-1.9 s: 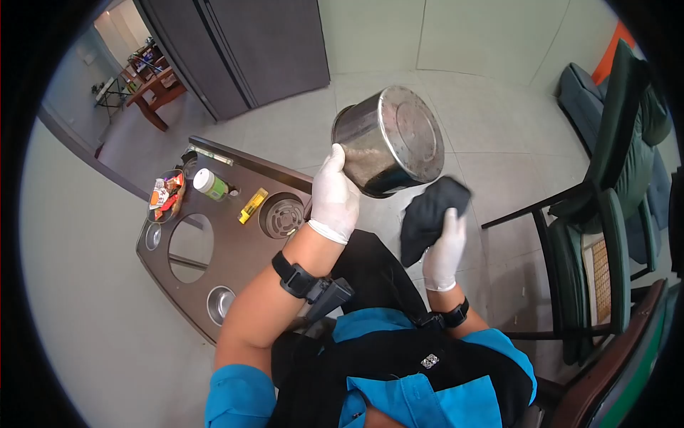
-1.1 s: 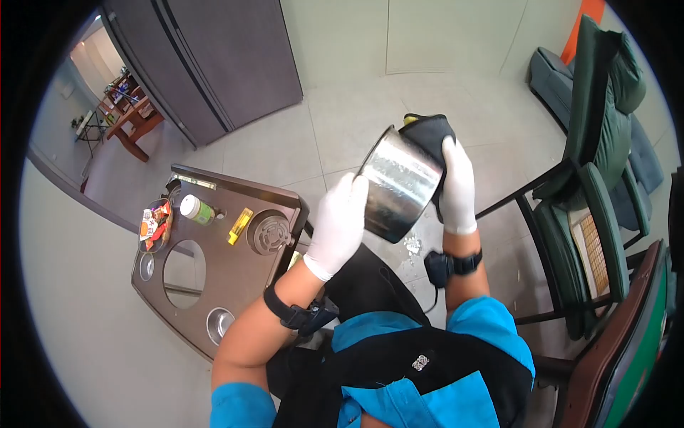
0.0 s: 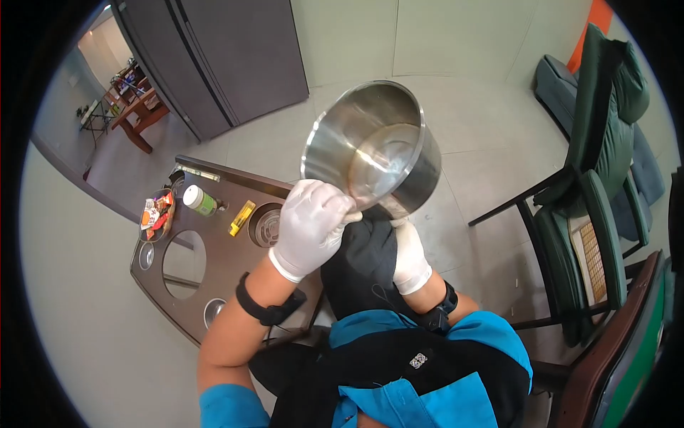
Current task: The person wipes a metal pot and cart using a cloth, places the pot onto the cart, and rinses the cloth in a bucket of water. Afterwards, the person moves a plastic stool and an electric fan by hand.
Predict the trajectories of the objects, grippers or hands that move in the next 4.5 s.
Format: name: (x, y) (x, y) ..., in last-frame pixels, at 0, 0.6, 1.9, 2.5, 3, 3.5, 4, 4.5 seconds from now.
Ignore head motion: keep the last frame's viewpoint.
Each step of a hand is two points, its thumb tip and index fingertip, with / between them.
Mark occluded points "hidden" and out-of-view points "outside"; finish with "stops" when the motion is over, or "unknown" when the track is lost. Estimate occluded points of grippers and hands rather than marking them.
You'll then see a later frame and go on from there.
stainless steel pot: (371, 150) (229, 276) (227, 310) (234, 308) (240, 324) (254, 329) (245, 328) (245, 328)
gray and yellow cloth: (366, 248) (385, 158) (240, 299) (253, 348) (274, 353) (192, 310) (237, 344) (277, 334)
left hand: (350, 204)/(346, 199) (224, 333)/(221, 324) (185, 344)/(179, 313) (185, 338)/(181, 307) (186, 345)/(189, 310) (186, 344)/(191, 309) (184, 347)/(189, 312) (186, 343)/(189, 318)
right hand: (386, 202)/(362, 192) (425, 108)/(385, 98) (228, 296)/(227, 287) (225, 356)/(242, 337) (263, 350)/(268, 344) (185, 297)/(189, 297) (271, 362)/(264, 353) (250, 333)/(250, 317)

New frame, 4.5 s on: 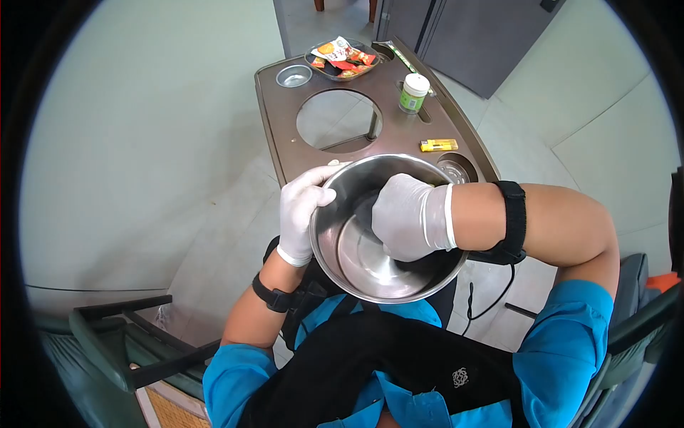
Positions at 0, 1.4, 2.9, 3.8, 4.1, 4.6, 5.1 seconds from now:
stainless steel pot: (383, 229) (353, 110) (354, 122) stops
gray and yellow cloth: (427, 263) (554, 267) (504, 245) (447, 252) (444, 253) (440, 251) (440, 205)
left hand: (327, 190)/(347, 169) (294, 83)/(295, 71) (295, 142)/(292, 119) (328, 78)/(325, 62) (337, 63)/(331, 66) (292, 135)/(284, 112) (333, 327)/(336, 328)
right hand: (400, 241)/(408, 227) (533, 256)/(559, 244) (487, 237)/(501, 222) (460, 230)/(449, 231) (458, 236)/(445, 235) (452, 233)/(442, 233) (439, 202)/(437, 198)

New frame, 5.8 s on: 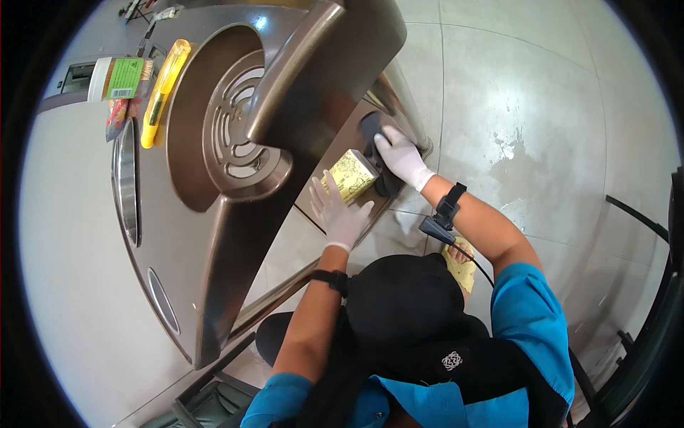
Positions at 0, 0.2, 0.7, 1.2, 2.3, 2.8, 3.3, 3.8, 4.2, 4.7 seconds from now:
gray and yellow cloth: (379, 152) (369, 135) (377, 137) (387, 126) (313, 190) (361, 210) (363, 208) (396, 194) (404, 155) (404, 157)
yellow tissue pack: (349, 177) (352, 174) (344, 221) (338, 236) (337, 323) (345, 307) (348, 287) (351, 220) (343, 183) (346, 182)
left hand: (365, 199)/(324, 169) (362, 196)/(322, 163) (353, 234)/(338, 222) (350, 258)/(334, 237) (350, 320)/(354, 310) (352, 313)/(356, 304) (351, 299)/(353, 289) (350, 231)/(353, 224) (355, 188)/(323, 190) (354, 199)/(324, 177)
right hand: (376, 138)/(380, 132) (352, 134)/(353, 119) (380, 150)/(372, 132) (386, 152)/(380, 138) (331, 206)/(311, 200) (369, 202)/(370, 200) (374, 222)/(370, 220) (396, 207)/(396, 204) (408, 169)/(409, 166) (414, 168)/(413, 159)

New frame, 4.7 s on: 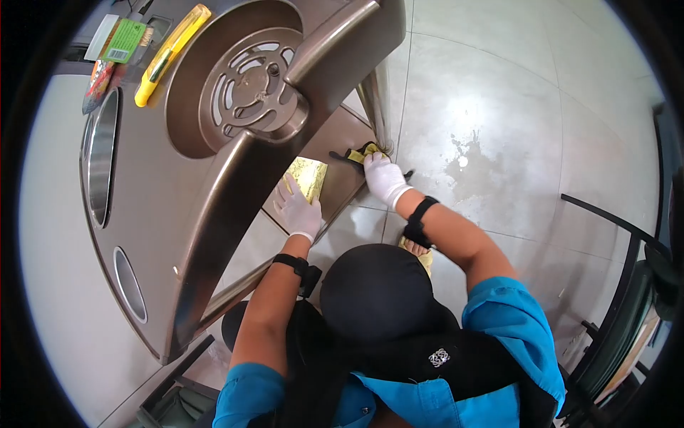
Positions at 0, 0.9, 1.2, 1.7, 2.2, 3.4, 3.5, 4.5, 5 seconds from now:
gray and yellow cloth: (363, 156) (402, 208) (416, 196) (406, 165) (401, 190) (291, 265) (283, 268) (303, 229) (302, 236)
brown metal tea cart: (235, 182) (235, 182) (235, 182) (227, 186) (199, 238) (247, 201) (219, 200) stops
yellow tissue pack: (306, 180) (288, 201) (257, 225) stops
left hand: (313, 195)/(286, 172) (281, 212)/(266, 185) (311, 221)/(291, 185) (347, 214)/(352, 206) (271, 337)/(271, 323) (213, 364)/(211, 353) (207, 377)/(200, 364) (209, 348)/(203, 330) (216, 341)/(201, 318)
right hand: (373, 167)/(373, 158) (409, 190)/(392, 187) (431, 181)/(408, 174) (420, 146)/(401, 136) (410, 169)/(392, 165) (291, 264)/(285, 262) (290, 264)/(283, 263) (314, 227)/(309, 224) (306, 241)/(296, 236)

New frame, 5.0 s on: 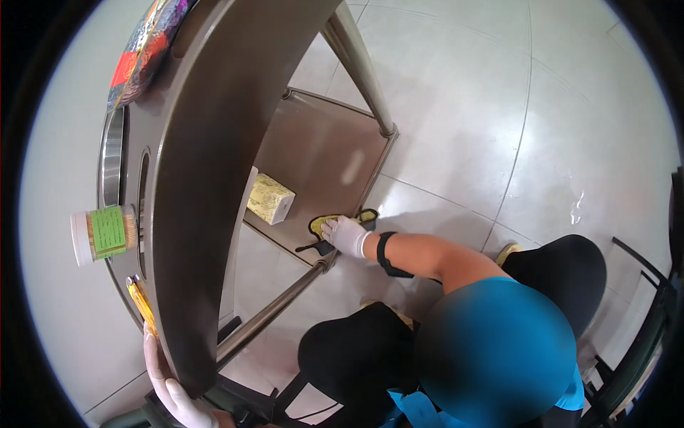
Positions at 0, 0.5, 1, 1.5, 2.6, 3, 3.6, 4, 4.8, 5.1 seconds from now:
gray and yellow cloth: (331, 229) (369, 146) (301, 189) (306, 160) hidden hidden (356, 118) (375, 129) (371, 150) (362, 207)
left hand: (160, 380)/(147, 332) (164, 389)/(143, 334) (161, 380)/(126, 339) (165, 360)/(136, 311) (161, 346)/(140, 311) (165, 348)/(141, 317) (172, 368)/(144, 327) (167, 375)/(145, 328) (174, 372)/(151, 335) (165, 373)/(146, 332)
right hand: (336, 236)/(323, 228) (364, 160)/(367, 144) (307, 166)/(304, 156) (287, 177)/(277, 166) (319, 122)/(319, 111) (309, 127)/(310, 118) (344, 134)/(343, 124) (361, 141)/(363, 137) (356, 159)/(371, 146) (367, 188)/(359, 193)

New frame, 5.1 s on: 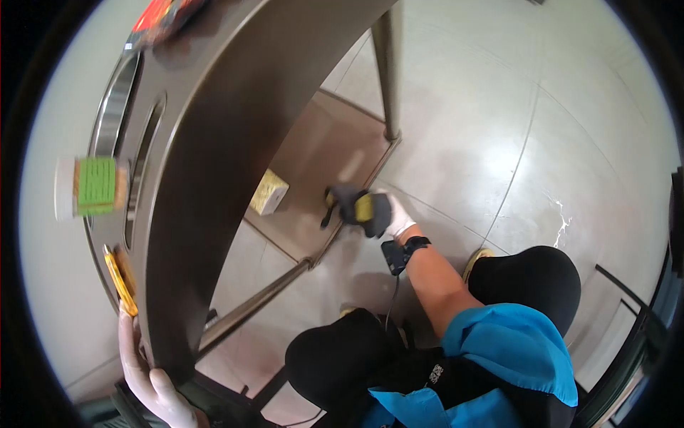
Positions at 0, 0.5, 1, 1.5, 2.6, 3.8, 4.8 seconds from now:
gray and yellow cloth: (360, 208) (381, 179) (355, 131) (297, 249) (313, 218) (304, 225) (315, 229)
left hand: (144, 365)/(123, 314) (149, 371)/(126, 321) (142, 368)/(124, 322) (154, 373)/(126, 321) (129, 368)/(127, 320) (126, 367)/(124, 320) (128, 377)/(124, 326)
right hand: (368, 189)/(360, 193) (374, 161)/(359, 158) (363, 139)/(363, 130) (311, 261)/(306, 252) (296, 230)/(293, 225) (298, 256)/(298, 253) (294, 254)/(293, 251)

